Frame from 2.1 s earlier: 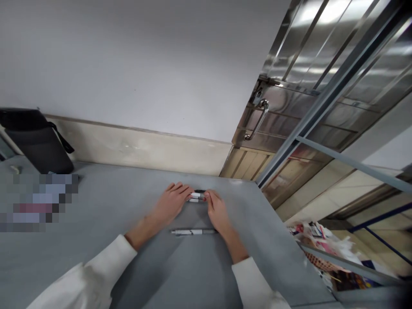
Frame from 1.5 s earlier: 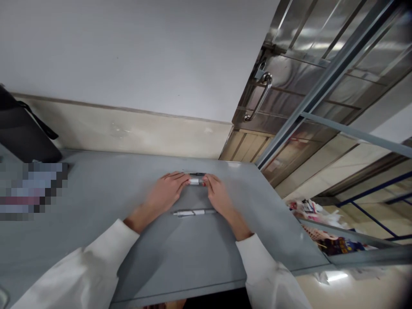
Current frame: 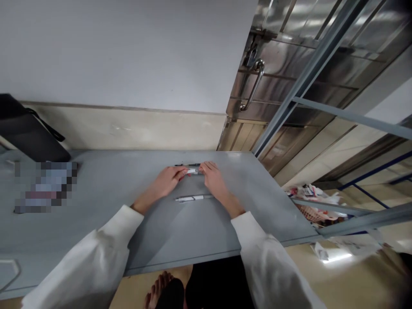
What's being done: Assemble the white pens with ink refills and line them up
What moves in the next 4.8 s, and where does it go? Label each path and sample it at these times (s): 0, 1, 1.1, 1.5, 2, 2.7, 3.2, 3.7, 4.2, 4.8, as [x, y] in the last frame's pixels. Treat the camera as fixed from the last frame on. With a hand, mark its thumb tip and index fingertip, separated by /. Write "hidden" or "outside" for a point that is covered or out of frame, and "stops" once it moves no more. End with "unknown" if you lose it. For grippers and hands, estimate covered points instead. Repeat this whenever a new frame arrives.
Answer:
left hand: [187, 170]/[187, 179] [187, 168]/[186, 180] [187, 168]/[185, 182] [186, 169]/[191, 170] [188, 171]/[192, 172] [188, 172]/[192, 173] [187, 171]/[192, 172] [186, 171]/[191, 172] [187, 168]/[191, 167] [186, 168]/[189, 166]
right hand: [203, 169]/[197, 174] [204, 169]/[198, 175] [204, 169]/[198, 175] [199, 169]/[197, 168] [197, 170]/[196, 171] [198, 169]/[196, 171] [197, 170]/[196, 169] [198, 168]/[197, 169] [205, 162]/[202, 163] [213, 159]/[209, 161]

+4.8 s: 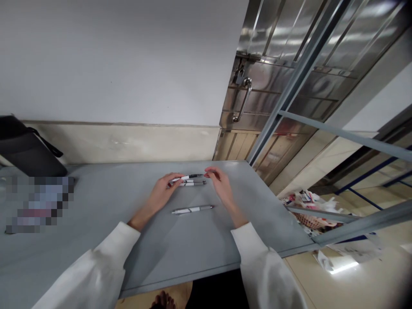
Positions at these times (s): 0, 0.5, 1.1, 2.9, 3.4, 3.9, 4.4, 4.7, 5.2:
right hand: [208, 170]/[205, 172] [206, 169]/[206, 181] [216, 166]/[214, 168] [214, 166]/[213, 178] [199, 174]/[200, 180] [208, 170]/[205, 170] [200, 175]/[199, 175] [196, 178]/[195, 178] [197, 176]/[194, 179]

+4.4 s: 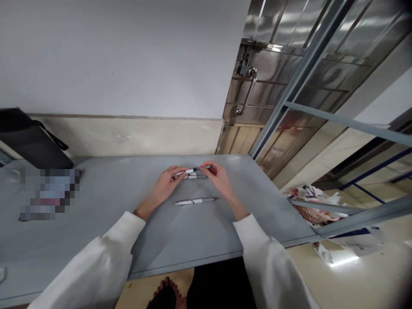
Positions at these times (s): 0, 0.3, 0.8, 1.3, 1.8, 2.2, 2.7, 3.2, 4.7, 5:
white pen with gray grip: [189, 172] [190, 173] [190, 173] [189, 174] [191, 177] [191, 175] [188, 174] [191, 177] [211, 167] [211, 167]
left hand: [186, 173]/[190, 171] [188, 174]/[192, 172] [189, 175]/[193, 174] [188, 175]/[189, 173] [188, 178]/[189, 175] [188, 176]/[190, 174] [186, 169]/[183, 165] [190, 171]/[192, 176] [178, 164]/[185, 171] [179, 165]/[185, 172]
right hand: [202, 167]/[201, 168] [198, 171]/[197, 171] [199, 169]/[196, 171] [199, 171]/[196, 170] [199, 169]/[196, 173] [198, 170]/[197, 172] [194, 170]/[193, 171] [195, 160]/[193, 167] [226, 149]/[224, 159] [226, 149]/[226, 159]

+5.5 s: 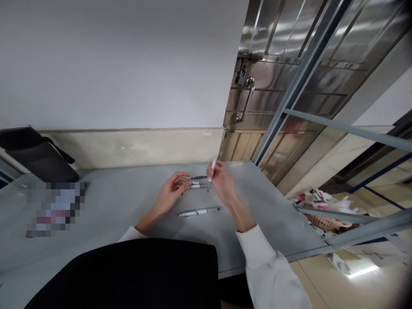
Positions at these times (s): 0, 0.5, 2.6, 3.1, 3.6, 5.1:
white pen with gray grip: [212, 173] [192, 187] [200, 208] stops
left hand: [190, 182]/[190, 177] [188, 186]/[187, 188] unknown
right hand: [213, 164]/[214, 167] [197, 187]/[198, 190] unknown

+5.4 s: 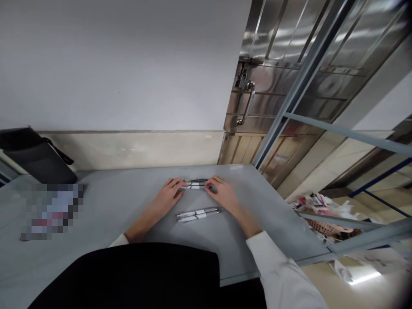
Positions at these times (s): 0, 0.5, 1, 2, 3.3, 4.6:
right hand: [208, 187]/[205, 188] [206, 188]/[205, 189] [204, 188]/[201, 188] [202, 187]/[200, 187] [198, 187]/[197, 188] [203, 182]/[201, 182]

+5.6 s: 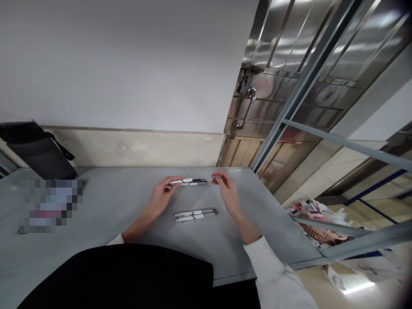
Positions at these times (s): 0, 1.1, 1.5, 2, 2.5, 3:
thin black ink refill: [199, 180] [208, 172] [205, 173] [203, 174] [206, 179] [205, 172]
right hand: [217, 174]/[213, 175] [221, 172]/[215, 179] [216, 174]/[215, 175] [216, 174]/[213, 180] [221, 171]/[219, 188] [217, 174]/[215, 177]

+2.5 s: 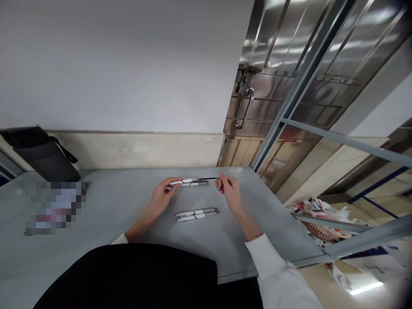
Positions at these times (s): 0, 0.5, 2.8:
right hand: [221, 171]/[220, 188] [217, 174]/[215, 177] [225, 171]/[226, 189]

